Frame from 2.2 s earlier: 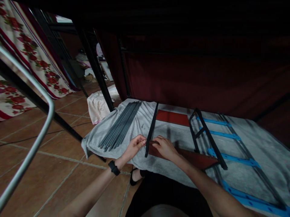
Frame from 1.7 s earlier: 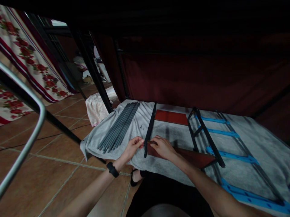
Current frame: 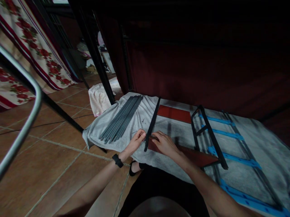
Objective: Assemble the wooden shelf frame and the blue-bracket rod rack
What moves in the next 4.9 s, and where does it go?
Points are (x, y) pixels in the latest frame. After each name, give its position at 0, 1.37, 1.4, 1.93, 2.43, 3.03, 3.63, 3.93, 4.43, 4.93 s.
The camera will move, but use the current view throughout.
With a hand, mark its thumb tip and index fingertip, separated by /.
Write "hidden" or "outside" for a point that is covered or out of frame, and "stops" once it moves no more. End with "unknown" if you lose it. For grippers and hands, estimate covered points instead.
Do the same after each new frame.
left hand: (145, 133)/(145, 136) (147, 145)/(146, 147) stops

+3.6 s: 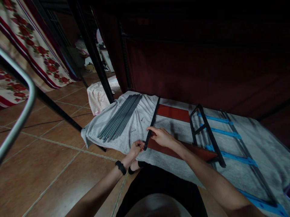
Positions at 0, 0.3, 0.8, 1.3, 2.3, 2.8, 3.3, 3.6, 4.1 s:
right hand: (153, 137)/(146, 131) (152, 137)/(145, 131) (152, 137)/(145, 131) (148, 140)/(144, 133) (224, 164)/(218, 157) (229, 164)/(218, 157) (212, 172)/(205, 161) (207, 168)/(199, 162) (206, 166)/(200, 161)

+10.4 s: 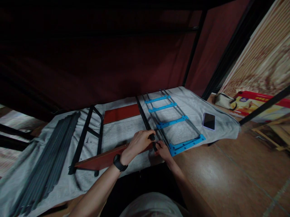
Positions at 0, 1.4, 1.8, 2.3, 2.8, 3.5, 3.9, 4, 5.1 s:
small metal screw: hidden hidden hidden (139, 167) (164, 145) (159, 137) (156, 135) stops
left hand: (152, 139)/(157, 138) (62, 173)/(66, 170) (68, 168)/(70, 169) (133, 172)/(138, 173) (154, 149)/(155, 149) (151, 141)/(154, 132) (149, 141)/(152, 133) (149, 141)/(151, 134) (150, 141)/(152, 140)
right hand: (156, 144)/(155, 146) (161, 147)/(162, 142) (165, 143)/(167, 137) (141, 169)/(136, 164) (167, 144)/(166, 145) (161, 136)/(159, 137) (158, 135)/(156, 137) (157, 135)/(155, 137) (158, 138)/(155, 136)

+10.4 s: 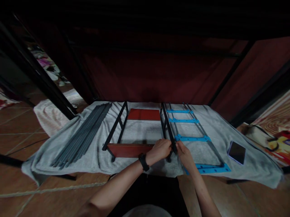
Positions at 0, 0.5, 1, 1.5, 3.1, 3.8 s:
left hand: (170, 148)/(170, 150) (171, 149)/(171, 151) (171, 150)/(171, 152) (171, 152)/(171, 147) (104, 144)/(104, 152) (104, 142)/(105, 149)

